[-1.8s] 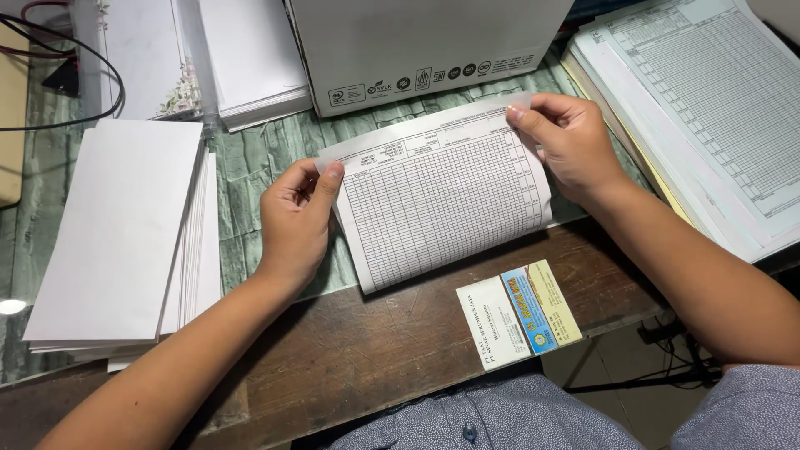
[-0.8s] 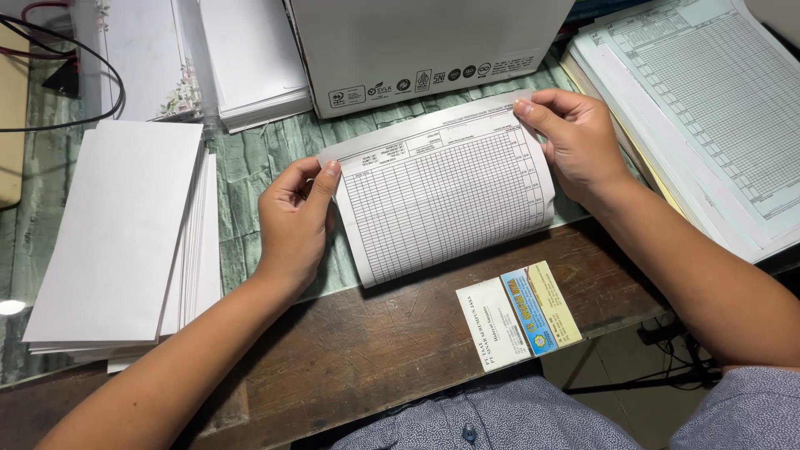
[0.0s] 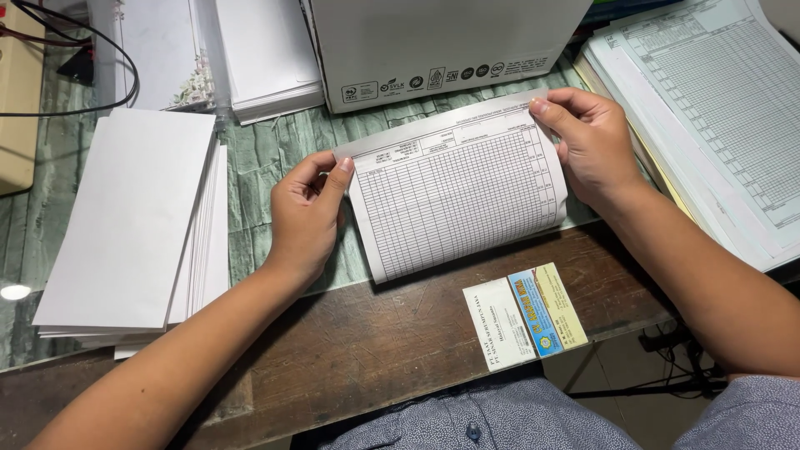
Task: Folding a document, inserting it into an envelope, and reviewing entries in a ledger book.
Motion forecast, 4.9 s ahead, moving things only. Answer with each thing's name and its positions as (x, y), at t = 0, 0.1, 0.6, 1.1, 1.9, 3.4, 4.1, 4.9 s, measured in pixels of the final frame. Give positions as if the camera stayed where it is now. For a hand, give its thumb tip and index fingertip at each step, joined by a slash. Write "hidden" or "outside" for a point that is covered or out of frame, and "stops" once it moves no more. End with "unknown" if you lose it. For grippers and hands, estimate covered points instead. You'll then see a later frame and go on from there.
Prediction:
right hand: (533, 98)/(530, 100) (532, 99)/(530, 98) (533, 99)/(531, 96) (536, 101)/(536, 96) (540, 103)/(543, 95) (544, 102)/(548, 89) stops

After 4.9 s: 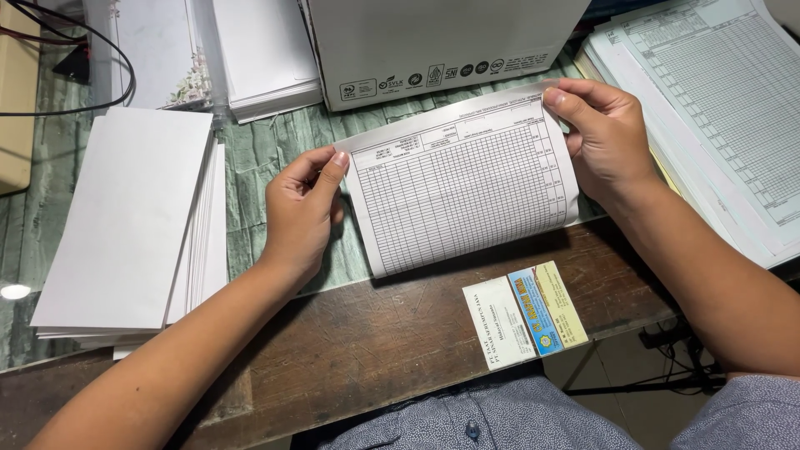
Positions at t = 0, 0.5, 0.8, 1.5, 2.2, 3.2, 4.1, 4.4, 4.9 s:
white printed form sheet: (459, 181) (459, 181) (473, 183) (474, 213) (472, 214) (457, 219) (468, 223) (469, 220) (470, 216)
left hand: (341, 158)/(349, 153) (341, 158)/(350, 156) (354, 165)/(361, 162) (369, 192)/(370, 191) (398, 215)/(373, 196) (406, 224)/(412, 220) (431, 248)/(436, 222) (487, 344)/(490, 264) (453, 380)/(463, 283)
right hand: (548, 95)/(550, 85) (548, 94)/(549, 86) (550, 91)/(550, 85) (520, 142)/(516, 130) (514, 145)/(508, 133) (476, 258)/(483, 187) (500, 340)/(481, 262) (501, 338)/(485, 261) (531, 328)/(517, 250)

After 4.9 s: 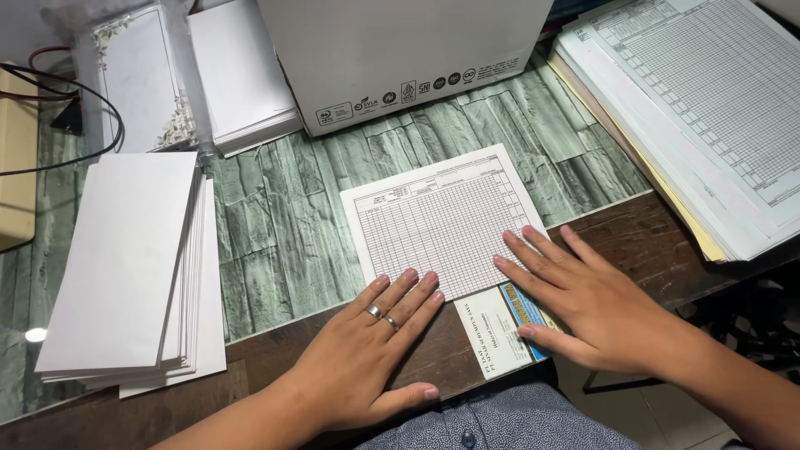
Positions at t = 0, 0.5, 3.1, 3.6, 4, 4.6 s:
left hand: (439, 392)/(442, 294) (441, 396)/(442, 295) (408, 230)/(390, 176) (409, 230)/(390, 171) (407, 230)/(391, 171) (410, 232)/(400, 170)
right hand: (517, 333)/(494, 257) (474, 372)/(451, 287) (723, 375)/(706, 393) (449, 205)/(444, 159) (450, 209)/(465, 167) (455, 190)/(459, 176)

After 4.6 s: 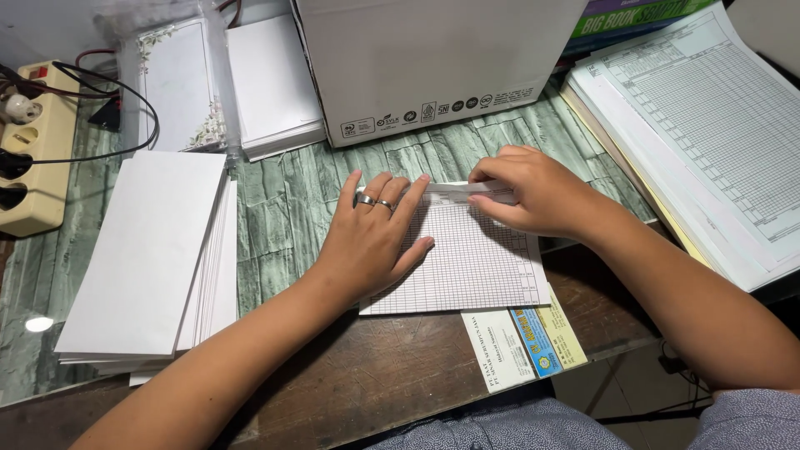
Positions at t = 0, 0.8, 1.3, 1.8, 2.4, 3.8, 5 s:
white printed form sheet: (454, 247) (451, 210) (447, 198) stops
left hand: (429, 239)/(424, 179) (470, 307)/(456, 268) (467, 303)/(456, 254) (445, 256)/(453, 226) (441, 247)/(442, 234) (437, 246)/(438, 247) (434, 245)/(434, 248)
right hand: (474, 201)/(478, 189) (486, 185)/(484, 173) (498, 217)/(491, 202) (485, 239)/(490, 221) (470, 244)/(467, 217) (483, 253)/(460, 248) (483, 253)/(458, 249)

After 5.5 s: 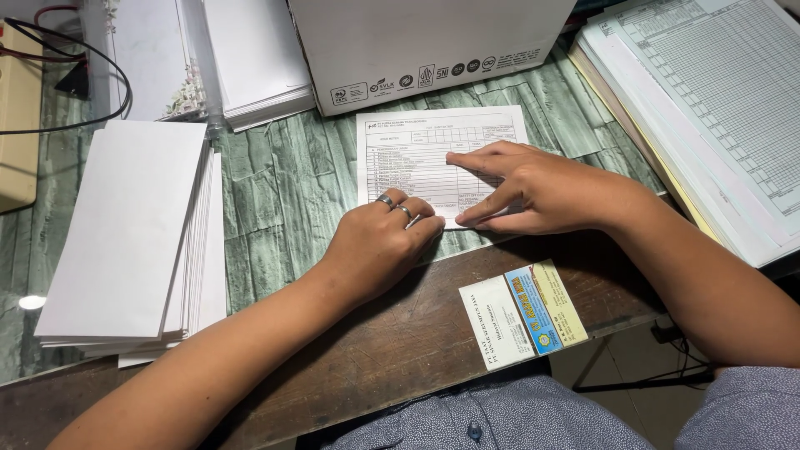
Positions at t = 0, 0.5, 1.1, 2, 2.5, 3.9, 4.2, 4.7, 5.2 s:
left hand: (432, 224)/(431, 226) (430, 224)/(429, 229) (434, 240)/(436, 229) (498, 259)/(465, 172) (415, 220)/(384, 159) (414, 224)/(386, 158) (414, 223)/(402, 164) stops
right hand: (483, 229)/(457, 225) (463, 224)/(453, 205) (459, 266)/(445, 194) (469, 240)/(474, 166) (469, 242)/(480, 165) (545, 207)/(518, 163) (529, 210)/(504, 166) (527, 201)/(512, 166) (516, 194)/(517, 169)

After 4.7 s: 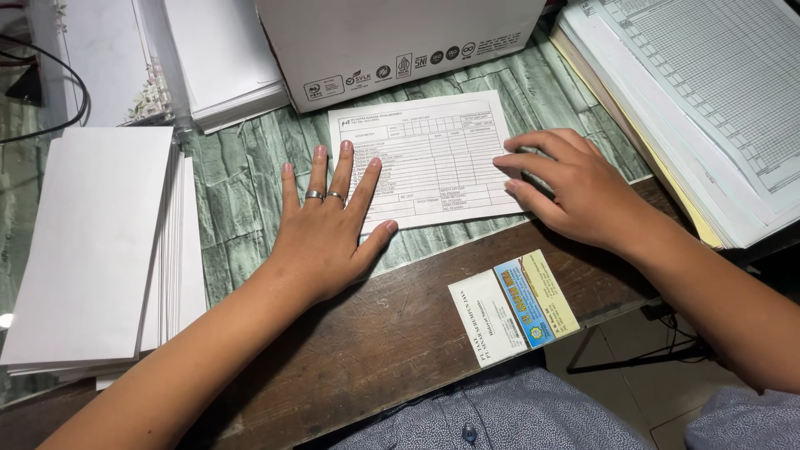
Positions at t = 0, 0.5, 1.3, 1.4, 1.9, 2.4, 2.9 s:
left hand: (397, 223)/(378, 160) (395, 227)/(382, 162) (397, 226)/(383, 162) (406, 232)/(416, 172) (427, 249)/(446, 219) stops
right hand: (512, 193)/(495, 158) (500, 187)/(501, 160) (511, 194)/(537, 194) (511, 195)/(531, 196) (511, 198)/(511, 171) (482, 250)/(474, 200) (453, 254)/(451, 174)

